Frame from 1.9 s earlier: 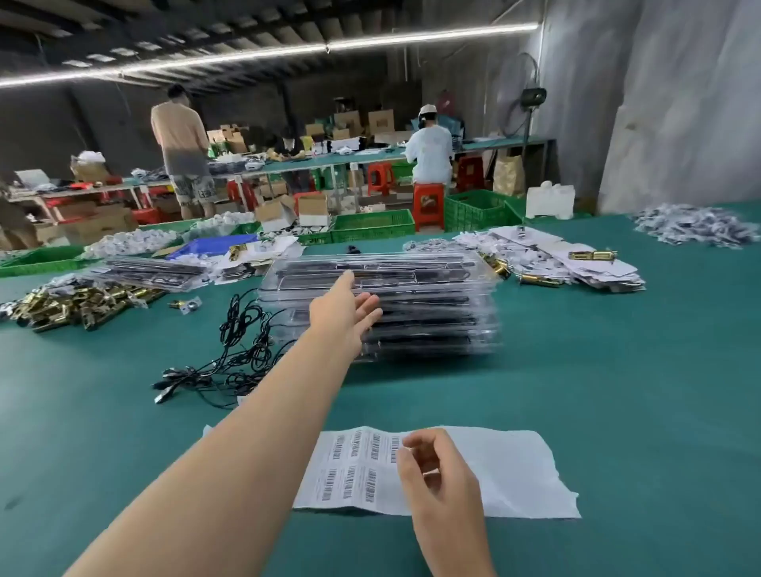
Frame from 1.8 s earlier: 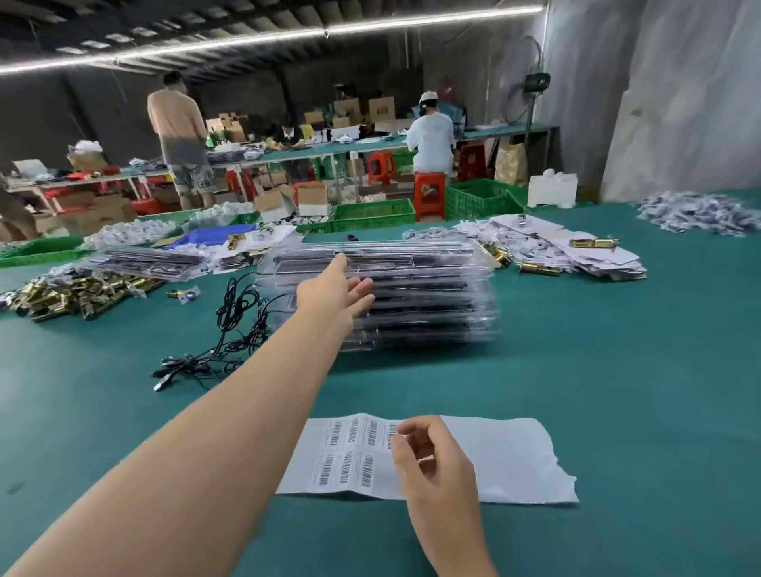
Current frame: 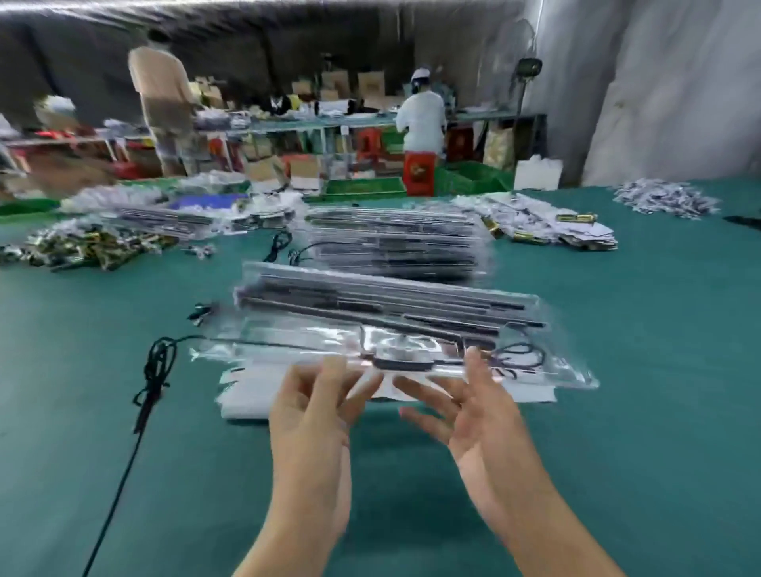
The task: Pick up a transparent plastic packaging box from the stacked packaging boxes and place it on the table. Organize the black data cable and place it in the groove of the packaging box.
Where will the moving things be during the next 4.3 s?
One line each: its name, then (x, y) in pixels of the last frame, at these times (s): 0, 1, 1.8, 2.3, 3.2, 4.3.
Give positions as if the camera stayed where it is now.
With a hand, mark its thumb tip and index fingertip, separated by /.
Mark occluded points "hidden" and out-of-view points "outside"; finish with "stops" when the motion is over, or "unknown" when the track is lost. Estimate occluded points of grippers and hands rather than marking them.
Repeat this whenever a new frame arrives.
clear plastic packaging box with black rods: (398, 327) (447, 397) (457, 402) (463, 398) (475, 391) (479, 389)
black USB data cable: (155, 369) hidden (291, 429) (302, 438) (326, 447) (307, 458)
left hand: (356, 353)/(346, 378) (340, 435)/(325, 391) (317, 434)/(308, 426) (325, 438)/(315, 440) (339, 449)/(335, 459) (341, 454)/(344, 456)
right hand: (463, 348)/(432, 362) (509, 420)/(510, 459) (380, 426)/(381, 405) (371, 445)/(379, 433) (357, 443)/(369, 444) (412, 430)/(399, 393)

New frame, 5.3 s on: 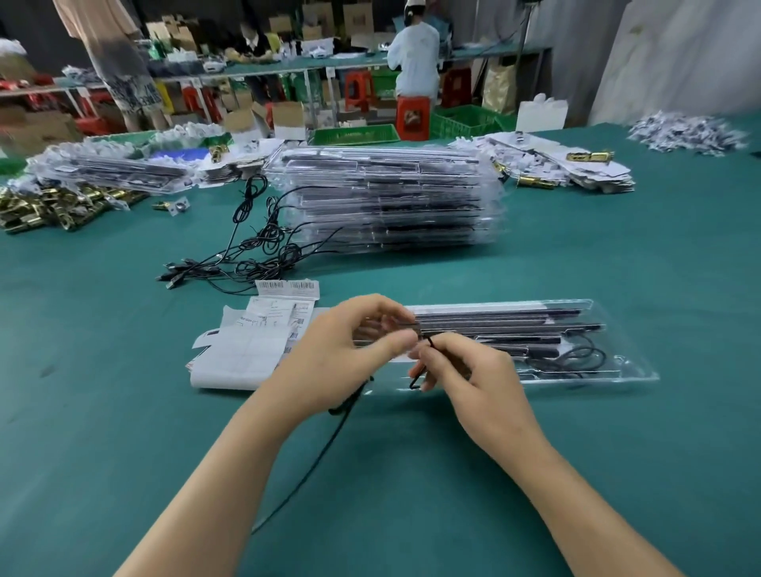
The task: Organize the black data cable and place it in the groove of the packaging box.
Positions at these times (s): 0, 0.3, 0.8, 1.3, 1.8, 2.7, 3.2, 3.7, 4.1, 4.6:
black USB data cable: (363, 383) (359, 382) (379, 351) (365, 336) (371, 357) (376, 375) (412, 342) (407, 364) (392, 373) (386, 385)
left hand: (417, 337)/(415, 326) (361, 413)/(377, 395) (377, 375)/(407, 382) (361, 351)/(384, 354) (380, 384)/(385, 371) (382, 382)/(386, 372) (410, 437)/(392, 421) (387, 396)/(388, 395) (390, 394)/(354, 363) (346, 367)/(346, 343)
right hand: (421, 351)/(414, 363) (420, 347)/(422, 349) (412, 353)/(415, 361) (402, 370)/(388, 366) (404, 371)/(387, 377) (382, 402)/(371, 394) (412, 360)/(403, 359) (406, 369)/(402, 365) (399, 379)/(394, 374) (397, 391)/(393, 395)

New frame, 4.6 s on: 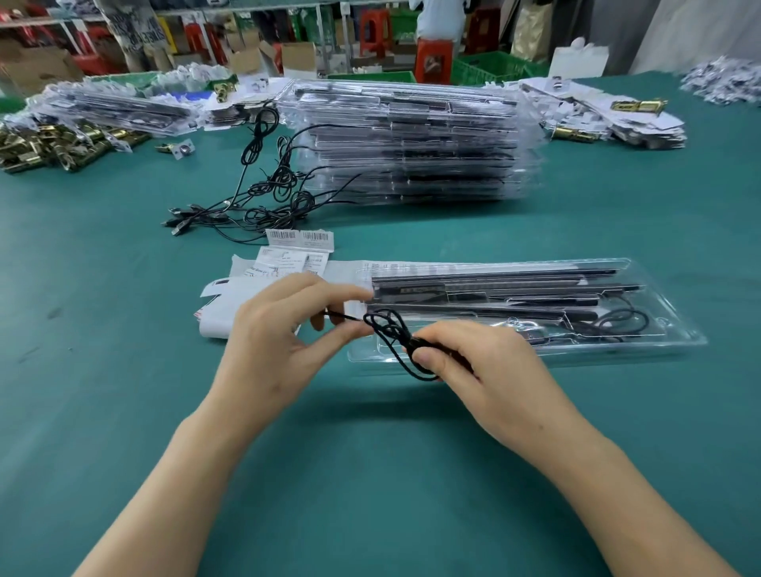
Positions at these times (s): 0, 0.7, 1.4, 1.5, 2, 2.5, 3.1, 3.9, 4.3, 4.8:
clear plastic packaging box with black rods: (523, 308) (523, 308) (523, 308) (523, 308) (523, 308) (523, 308) (523, 308) (523, 308) (523, 308) (513, 323)
black USB data cable: (408, 343) (419, 342) (416, 328) (413, 328) (399, 344) (402, 377) (408, 376) (442, 414) (446, 416) (486, 439)
left hand: (365, 322)/(366, 296) (378, 316)/(382, 295) (403, 333)/(393, 331) (400, 328)/(393, 329) (378, 331)/(386, 299) (395, 371)/(382, 398) (396, 373)/(390, 401) (437, 394)/(425, 411) (438, 387)/(413, 402) (455, 378)/(451, 365)
right hand: (420, 350)/(415, 354) (410, 355)/(429, 371) (415, 347)/(422, 361) (405, 348)/(416, 361) (396, 363)/(418, 368) (388, 388)/(397, 376) (418, 391)/(394, 406) (449, 378)/(441, 415) (445, 380)/(450, 416) (487, 400)/(490, 440)

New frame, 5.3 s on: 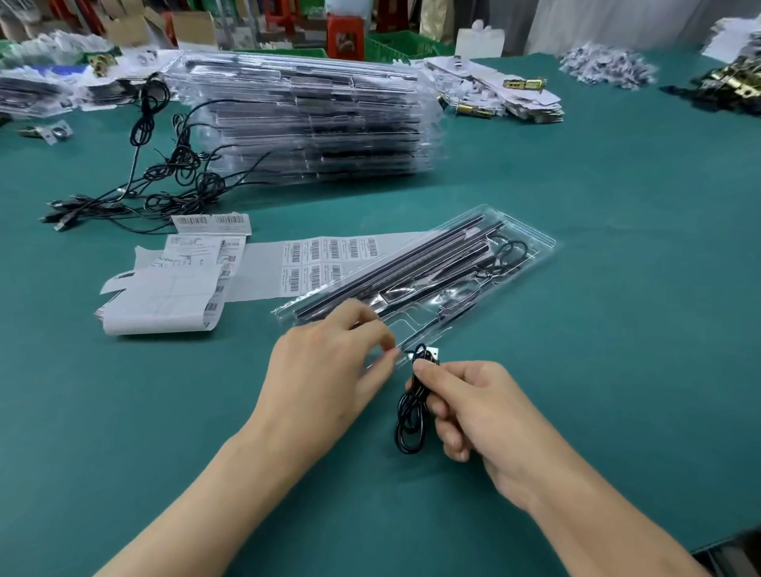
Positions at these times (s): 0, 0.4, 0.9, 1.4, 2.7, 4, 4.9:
clear plastic packaging box with black rods: (419, 283) (413, 283) (411, 281) (408, 282) (399, 283) stops
black USB data cable: (415, 402) (411, 388) (425, 378) (428, 383) (415, 368) (418, 361) (407, 348)
left hand: (397, 347)/(386, 352) (395, 342)/(382, 350) (402, 359)/(386, 328) (398, 350)/(392, 346) (392, 334)/(385, 343) (395, 342)/(388, 352) (396, 342)/(389, 348)
right hand: (413, 365)/(419, 403) (412, 348)/(409, 376) (425, 343)/(423, 357) (427, 351)/(431, 364) (420, 333)/(432, 370) (430, 344)/(438, 369) (421, 340)/(421, 351)

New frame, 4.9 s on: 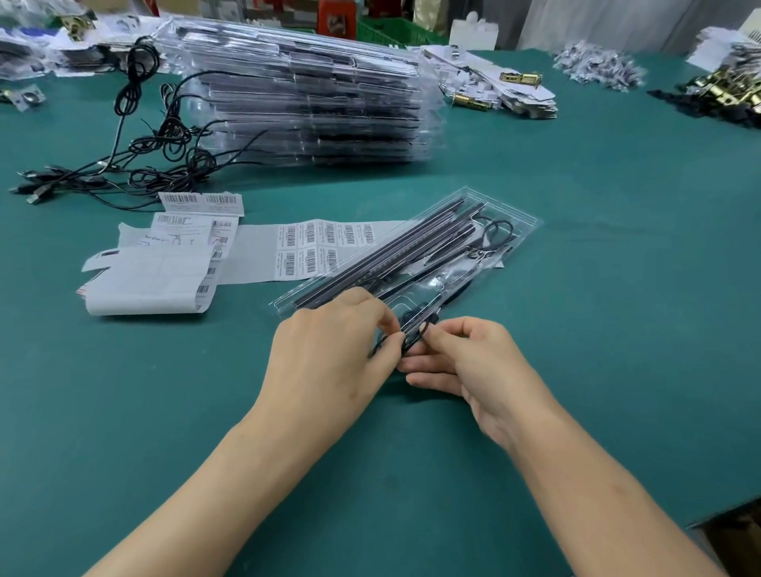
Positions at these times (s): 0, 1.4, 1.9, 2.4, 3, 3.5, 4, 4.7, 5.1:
black USB data cable: (408, 334) (391, 328) (390, 329) (391, 328) (391, 328) (390, 327) (389, 332) (395, 327) (386, 333)
left hand: (398, 328)/(390, 334) (402, 335)/(400, 337) (397, 335)/(400, 337) (395, 335)/(392, 343) (397, 332)/(392, 345) (400, 343)/(394, 349) (395, 375)/(387, 353) (388, 384)/(383, 360) (370, 401)/(365, 348)
right hand: (421, 328)/(420, 338) (417, 372)/(408, 317) (409, 382)/(398, 346) (435, 384)/(418, 349) (420, 391)/(404, 350) (390, 401)/(411, 365) (443, 376)/(434, 352) (441, 336)/(442, 295) (437, 335)/(437, 301)

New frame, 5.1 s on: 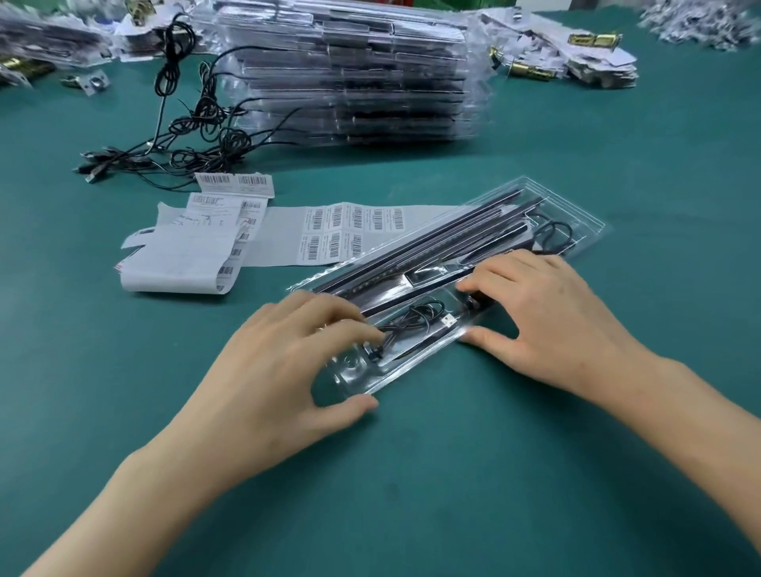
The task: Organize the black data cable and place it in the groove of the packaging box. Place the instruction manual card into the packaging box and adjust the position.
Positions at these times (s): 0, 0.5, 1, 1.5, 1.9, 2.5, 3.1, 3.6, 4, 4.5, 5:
clear plastic packaging box with black rods: (442, 274) (463, 289) (475, 299) (475, 306) (478, 301) (482, 301) (490, 302) stops
black USB data cable: (407, 327) (383, 339) stops
small white instruction card: (214, 213) (214, 213) (214, 213) (214, 213) (214, 213) (214, 213) (214, 213) (201, 209) (203, 210) (260, 109) (378, 261)
left hand: (377, 401)/(378, 343) (328, 348)/(297, 293) (319, 345)/(295, 289) (319, 345)/(297, 290) (318, 344)/(298, 289) (291, 298)/(280, 280) (182, 206)/(194, 204) (212, 232)/(214, 222) (214, 230)/(212, 219) (210, 228)/(212, 223) (369, 229)/(378, 277)
right hand: (460, 335)/(466, 297) (461, 337)/(459, 305) (476, 311)/(468, 280) (467, 322)/(437, 243) (465, 321)/(434, 240) (461, 307)/(434, 230) (315, 255)/(313, 243) (224, 215)/(241, 217) (237, 215)/(237, 200) (279, 84)/(280, 76) (419, 300)/(397, 288)

